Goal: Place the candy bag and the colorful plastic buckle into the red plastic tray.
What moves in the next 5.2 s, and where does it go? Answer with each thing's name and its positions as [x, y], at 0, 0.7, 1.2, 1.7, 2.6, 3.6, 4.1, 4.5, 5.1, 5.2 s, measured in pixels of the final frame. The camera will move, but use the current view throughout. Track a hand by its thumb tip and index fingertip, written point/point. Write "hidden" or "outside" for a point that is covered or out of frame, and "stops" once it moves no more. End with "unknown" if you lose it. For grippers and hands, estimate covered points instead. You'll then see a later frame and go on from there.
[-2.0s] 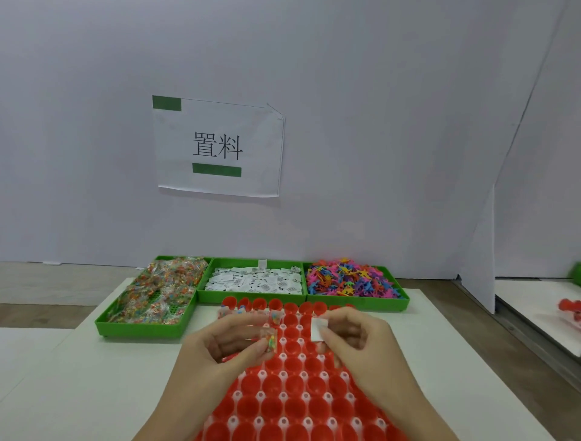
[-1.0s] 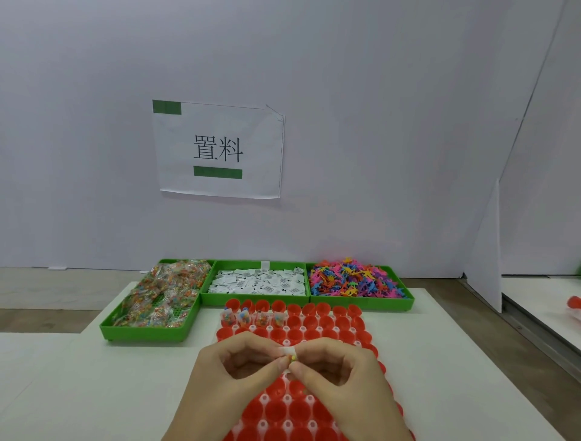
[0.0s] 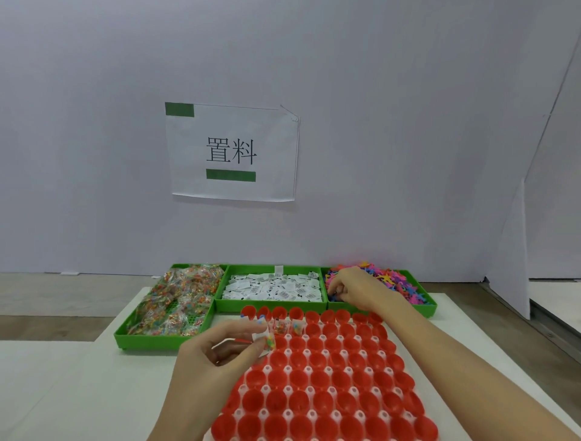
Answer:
small clear candy bag: [269, 341] [274, 344] [307, 378] [302, 376] [309, 326] hidden hidden hidden [316, 327] [316, 327]
small white paper packet: [263, 342] [268, 344] [304, 374] [301, 369] [309, 323] hidden hidden hidden [316, 325] [316, 325]
blue plastic buckle: hidden [345, 275] [301, 360] [305, 360] hidden hidden hidden hidden hidden hidden
left hand: [264, 348]/[264, 334] [270, 351]/[269, 337] [304, 380]/[300, 354] [304, 380]/[298, 357] [302, 307]/[310, 296] [314, 314]/[318, 313] [315, 319]/[318, 314] [314, 319]/[319, 312] [311, 317]/[314, 296] [309, 316]/[318, 290]
right hand: [342, 295]/[330, 295] [349, 278]/[345, 274] [308, 370]/[304, 365] [309, 378]/[303, 369] [312, 322]/[312, 320] [309, 328]/[314, 323] [316, 325]/[314, 321] [328, 321]/[327, 328] [310, 324]/[318, 320] [310, 323]/[318, 319]

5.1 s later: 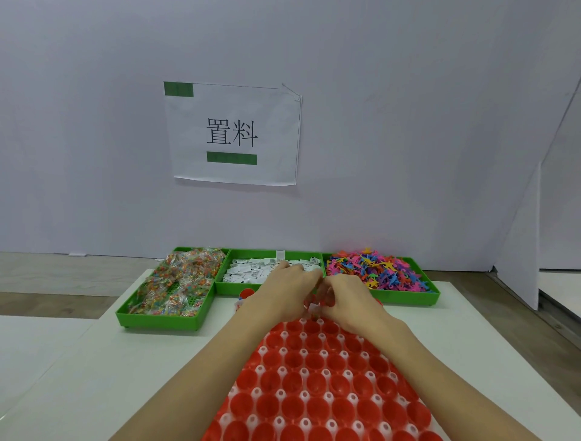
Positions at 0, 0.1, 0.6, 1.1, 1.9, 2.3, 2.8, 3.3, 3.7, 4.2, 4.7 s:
left hand: [309, 301]/[313, 281] [307, 300]/[317, 275] [313, 300]/[320, 283] [309, 295]/[315, 284] [311, 296]/[313, 287] [314, 294]/[316, 282] [315, 300]/[315, 284] [318, 299]/[316, 292] [316, 301]/[319, 293] [184, 282]/[182, 283] [181, 289]/[176, 294]
right hand: [307, 308]/[316, 304] [308, 307]/[316, 303] [315, 307]/[318, 308] [317, 305]/[317, 298] [307, 309]/[313, 300] [315, 311]/[316, 306] [319, 311]/[316, 307] [326, 295]/[318, 295] [370, 299]/[359, 299] [390, 308]/[380, 305] [398, 307]/[387, 305]

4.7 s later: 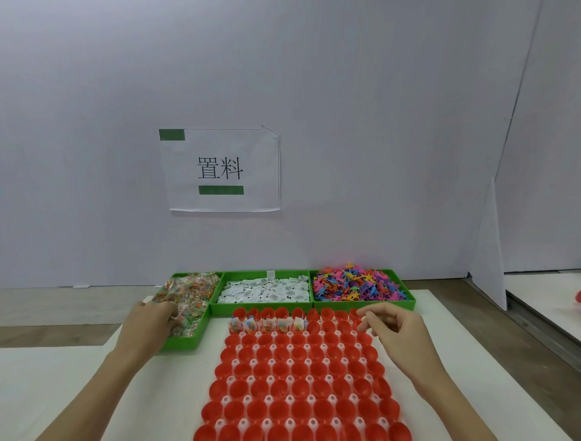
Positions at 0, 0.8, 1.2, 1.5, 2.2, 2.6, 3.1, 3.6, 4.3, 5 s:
small clear candy bag: [176, 317] [248, 320] [234, 323] [233, 322] [241, 326] [279, 353] [283, 358] [275, 351] [262, 343] [295, 369]
small white paper packet: hidden hidden hidden hidden [282, 281] [294, 341] [285, 356] [275, 350] [261, 343] [296, 368]
orange-red plastic buckle: hidden hidden hidden hidden hidden hidden hidden hidden [344, 272] [299, 350]
left hand: [179, 312]/[174, 317] [248, 329]/[252, 317] [237, 333]/[235, 328] [237, 336]/[234, 330] [240, 330]/[237, 323] [274, 357]/[283, 334] [279, 362]/[281, 350] [275, 363]/[272, 355] [261, 351]/[257, 345] [292, 374]/[291, 362]
right hand: [369, 315]/[358, 313] [362, 321]/[352, 320] [287, 281]/[281, 282] [270, 299]/[277, 298] [283, 282]/[283, 282] [303, 344]/[294, 339] [286, 364]/[281, 358] [309, 304]/[302, 307] [350, 275]/[346, 273] [304, 355]/[300, 350]

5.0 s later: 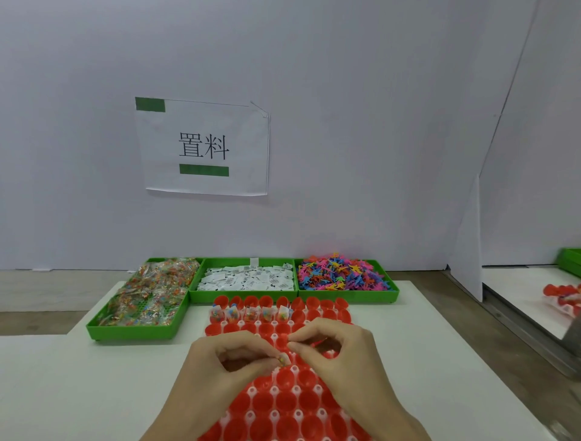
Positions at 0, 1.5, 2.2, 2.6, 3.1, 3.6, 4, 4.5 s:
small clear candy bag: [283, 360] [320, 290] [305, 305] [297, 313] stops
small white paper packet: [284, 359] [320, 288] [305, 303] [297, 312] stops
orange-red plastic buckle: [287, 340] [318, 290] hidden hidden hidden hidden hidden hidden
left hand: [280, 366]/[279, 353] [298, 294]/[301, 292] [304, 304]/[299, 291] [303, 304]/[302, 292] [298, 302]/[300, 288] [298, 301]/[301, 287] [291, 288]/[289, 277] [166, 297]/[164, 291]
right hand: [292, 345]/[289, 341] [319, 285]/[320, 283] [293, 307]/[293, 302] [297, 310]/[297, 305] [298, 315]/[300, 312] [297, 307]/[295, 307] [297, 306]/[301, 300] [301, 305]/[296, 304]

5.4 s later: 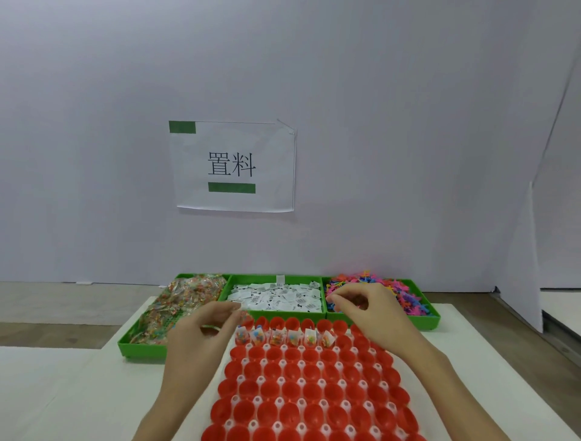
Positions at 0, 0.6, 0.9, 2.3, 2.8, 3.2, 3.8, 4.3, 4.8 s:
small clear candy bag: [241, 311] [249, 334] [244, 335] [279, 346] [249, 340] [247, 341] [261, 340] [288, 350] [290, 347]
small white paper packet: hidden hidden hidden [312, 329] [304, 300] [310, 307] [300, 298] [304, 345] [291, 344]
left hand: [241, 317]/[243, 311] [246, 340]/[251, 335] [241, 337]/[245, 334] [275, 354]/[271, 350] [251, 343]/[246, 346] [254, 347]/[249, 343] [253, 342]/[254, 339] [286, 363]/[284, 359] [291, 365]/[286, 352]
right hand: [331, 296]/[326, 299] [290, 297]/[286, 295] [284, 308]/[286, 306] [316, 328]/[317, 329] [302, 300]/[307, 301] [310, 304]/[317, 309] [296, 297]/[303, 304] [306, 352]/[306, 344] [294, 355]/[292, 345]

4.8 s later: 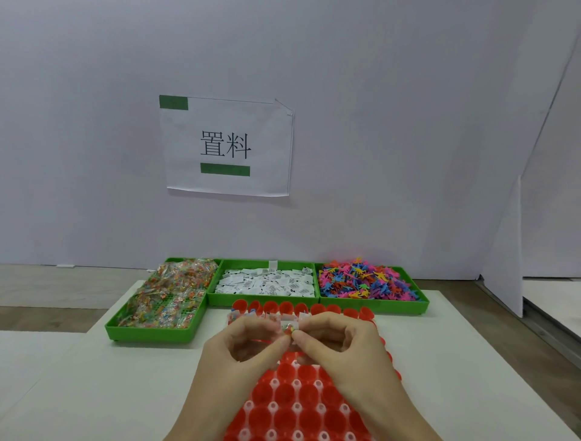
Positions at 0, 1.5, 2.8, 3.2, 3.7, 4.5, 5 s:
small clear candy bag: [289, 328] [262, 328] [341, 308] [341, 318] [341, 319] [339, 321] [338, 317]
small white paper packet: [290, 326] [262, 327] [341, 305] [342, 315] [341, 317] [339, 320] [338, 316]
blue plastic buckle: hidden [333, 273] [339, 299] [342, 311] [342, 316] [340, 317] [339, 313]
left hand: [290, 346]/[284, 333] [265, 332]/[262, 319] [341, 310]/[338, 306] [343, 318]/[337, 313] [341, 315]/[336, 312] [340, 314]/[335, 300] [341, 314]/[337, 305]
right hand: [292, 336]/[291, 326] [337, 270]/[335, 271] [343, 309]/[343, 303] [341, 321]/[343, 315] [340, 323]/[342, 317] [345, 320]/[339, 315] [336, 318]/[338, 313]

